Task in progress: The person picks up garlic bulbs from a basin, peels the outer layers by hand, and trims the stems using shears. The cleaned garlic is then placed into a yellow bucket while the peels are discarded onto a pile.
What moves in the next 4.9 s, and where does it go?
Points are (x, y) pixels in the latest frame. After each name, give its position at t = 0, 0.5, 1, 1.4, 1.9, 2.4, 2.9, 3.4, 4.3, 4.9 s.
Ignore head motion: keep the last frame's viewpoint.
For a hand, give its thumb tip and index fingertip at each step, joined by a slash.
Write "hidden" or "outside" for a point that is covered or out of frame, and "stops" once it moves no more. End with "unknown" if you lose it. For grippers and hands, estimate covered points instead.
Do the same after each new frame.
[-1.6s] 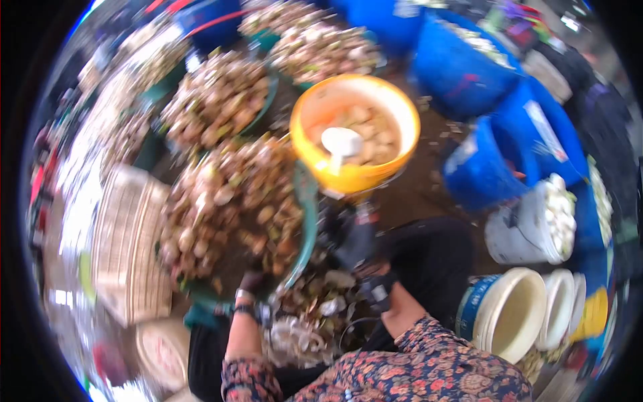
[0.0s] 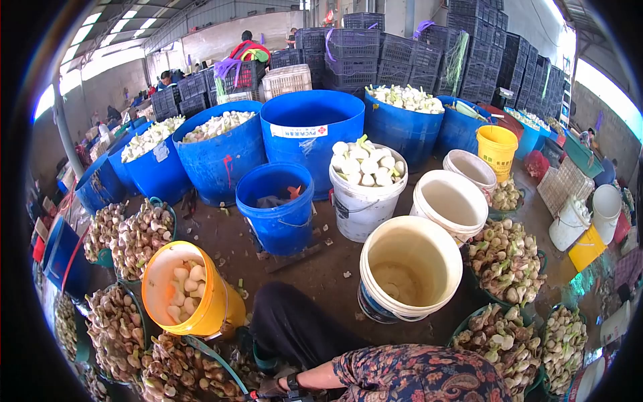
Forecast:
small cutting tool with red band: hidden outside (246, 372) (241, 368) (244, 375) outside (251, 397) outside (246, 395) (247, 392)
small pinkish garlic bulb: hidden hidden (247, 383) (241, 382) (255, 387) (261, 396) outside outside stops
small garlic bulb: hidden hidden hidden (228, 400) (232, 395) outside outside outside outside outside

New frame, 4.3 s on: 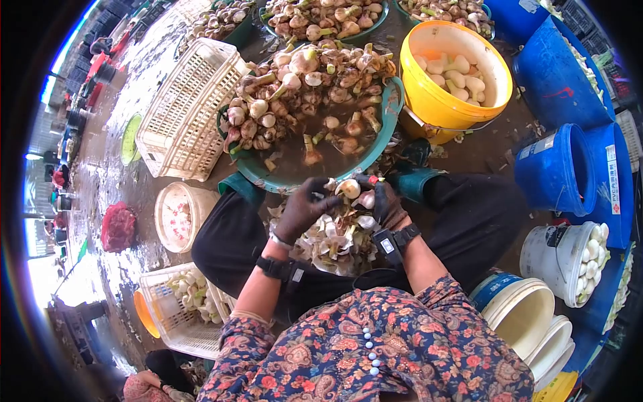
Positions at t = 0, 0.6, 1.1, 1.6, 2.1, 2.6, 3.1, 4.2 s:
small cutting tool with red band: (373, 180) (373, 177) (362, 187) (369, 182) (359, 191) (356, 198) (361, 193) (361, 205)
small pinkish garlic bulb: (367, 200) (365, 199) (290, 145) hidden hidden hidden hidden hidden
small garlic bulb: (349, 188) (355, 181) (267, 146) hidden hidden hidden hidden hidden
left hand: (338, 204)/(332, 191) (333, 205)/(328, 191) (268, 138)/(279, 137) (323, 168)/(323, 163) (350, 209)/(343, 186) (348, 217)/(345, 198) (338, 202)/(339, 196) (316, 186)/(324, 183)
right hand: (357, 196)/(349, 182) (357, 185)/(355, 173) (353, 172)/(358, 160) (364, 169)/(354, 174) (351, 185)/(355, 192) (348, 193)/(353, 203) (353, 185)/(344, 197) (345, 203)/(336, 176)

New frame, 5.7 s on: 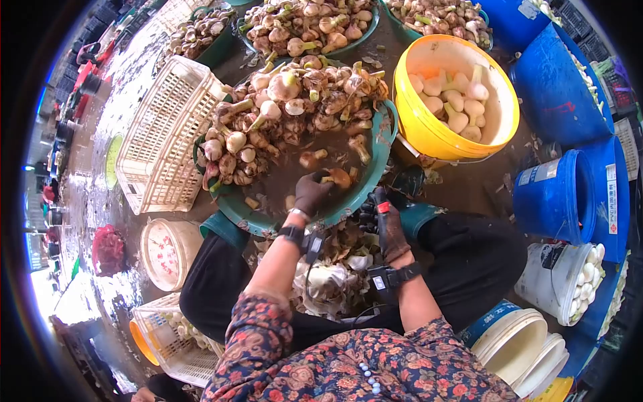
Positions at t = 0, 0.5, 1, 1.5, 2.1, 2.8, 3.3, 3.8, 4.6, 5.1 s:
small cutting tool with red band: (383, 207) (356, 231) (352, 240) (338, 255) (353, 241) (349, 247) (328, 273) (385, 219) (355, 214) (361, 227)
brown-skinned garlic bulb: (339, 178) (323, 256) (319, 267) (319, 270) (337, 265) (335, 265) (314, 263) (366, 228) hidden hidden
garlic bulb with green stem: (285, 246) (285, 246) (285, 246) (285, 246) (285, 246) (285, 246) (285, 246) (285, 246) (329, 211) (328, 228)
left hand: (333, 182)/(327, 177) (325, 253)/(327, 234) (326, 258)/(331, 247) (334, 277)/(325, 246) (336, 265)/(320, 234) (320, 246)/(321, 240) (304, 248)/(304, 235) (286, 298)/(292, 287) (338, 224)/(331, 203) (336, 242)/(329, 224)
right hand: (383, 190)/(366, 198) (348, 225)/(355, 221) (340, 234)/(335, 236) (330, 249)/(339, 251) (343, 248)/(330, 244) (334, 249)/(329, 240) (329, 263)/(316, 251) (380, 207)/(359, 211) (347, 205)/(353, 216) (353, 219)/(346, 226)

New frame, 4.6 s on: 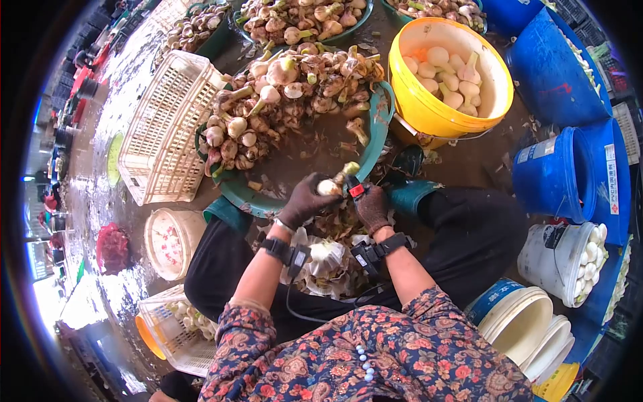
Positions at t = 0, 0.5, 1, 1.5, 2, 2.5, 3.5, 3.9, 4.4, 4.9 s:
small cutting tool with red band: (356, 190) (361, 201) (344, 209) (337, 244) (368, 195) (377, 187) (345, 212) (363, 208) (350, 214) (350, 211)
garlic bulb with green stem: (330, 187) (328, 200) (327, 220) (317, 217) (338, 217) (346, 196) hidden hidden hidden hidden
brown-skinned garlic bulb: (301, 167) (301, 167) (301, 167) (301, 167) (301, 167) (301, 167) (329, 216) (344, 222) (341, 233) (328, 221)
left hand: (338, 199)/(331, 180) (336, 215)/(330, 198) (340, 237)/(334, 217) (307, 225)/(305, 210) (309, 243)/(315, 235) (312, 235)/(299, 219) (337, 227)/(330, 200) (339, 230)/(332, 206) (330, 223)/(331, 216) (309, 220)/(307, 203)
right hand: (347, 181)/(353, 193) (353, 193)/(346, 201) (336, 208)/(344, 200) (329, 230)/(326, 206) (359, 191)/(349, 195) (376, 179)/(357, 181) (339, 202)/(346, 206) (352, 201)/(335, 216) (329, 232)/(325, 219) (340, 209)/(340, 205)

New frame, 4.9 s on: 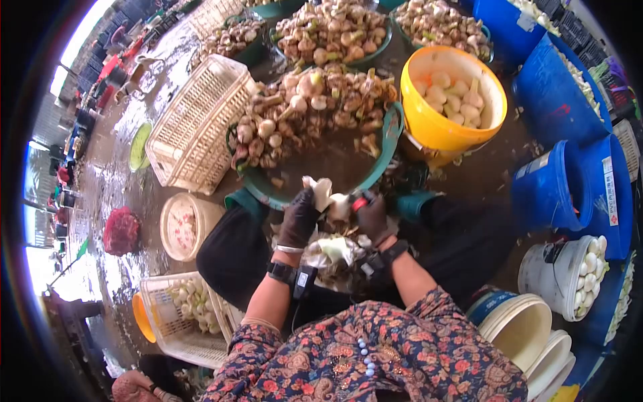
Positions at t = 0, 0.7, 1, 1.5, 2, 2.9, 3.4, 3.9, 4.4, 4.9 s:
small cutting tool with red band: (359, 203) (413, 165) (419, 166) (382, 179) (360, 199) (358, 205) (357, 211) (385, 190) (416, 169) (382, 177)
brown-skinned garlic bulb: (340, 206) (382, 150) hidden hidden hidden hidden hidden hidden hidden hidden
garlic bulb with thick stem: hidden hidden hidden (356, 174) (344, 198) (347, 203) (343, 199) (365, 194) (386, 158) (449, 89)
left hand: (323, 206)/(322, 191) (315, 201)/(306, 195) (339, 156)/(331, 146) (363, 165)/(362, 164) (348, 205)/(342, 186) (341, 205)/(339, 199) (320, 191)/(333, 192) (326, 242)/(329, 238) (341, 177)/(334, 179) (369, 169)/(366, 162)
right hand: (351, 200)/(351, 198) (410, 156)/(390, 158) (422, 153)/(401, 152) (378, 168)/(376, 178) (354, 188)/(359, 199) (348, 196)/(348, 196) (347, 205)/(341, 184) (377, 181)/(367, 185) (412, 159)/(389, 155) (376, 167)/(381, 179)

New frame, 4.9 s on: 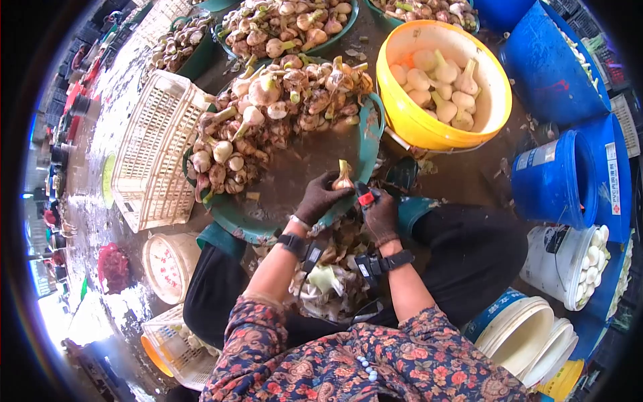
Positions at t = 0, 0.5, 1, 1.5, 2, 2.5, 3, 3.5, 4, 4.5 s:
small cutting tool with red band: (366, 198) (351, 228) (343, 229) (327, 259) (361, 215) (368, 211) (353, 217) (344, 217) (329, 235) (347, 227)
small reddish garlic bulb: (343, 182) (315, 261) (334, 275) (306, 273) (332, 253) (348, 241) (192, 209) hidden hidden hidden
pale round garlic bulb: (222, 151) (222, 151) (222, 151) (222, 151) (222, 151) (222, 151) (222, 151) (225, 153) (313, 249) (320, 239)
left hand: (349, 189)/(344, 178) (331, 245)/(324, 222) (329, 249)/(320, 230) (298, 236)/(303, 226) (324, 285)/(319, 270) (319, 295)/(320, 283) (216, 201)/(222, 190) (238, 152)/(228, 154) (322, 263)/(311, 234) (324, 260)/(312, 230)
right hand: (357, 189)/(364, 199) (339, 222)/(339, 224) (334, 223)/(331, 236) (326, 246)/(316, 232) (352, 206)/(340, 212) (360, 206)/(348, 213) (346, 206)/(333, 221) (337, 206)/(329, 219) (322, 227)/(331, 234) (336, 222)/(320, 227)

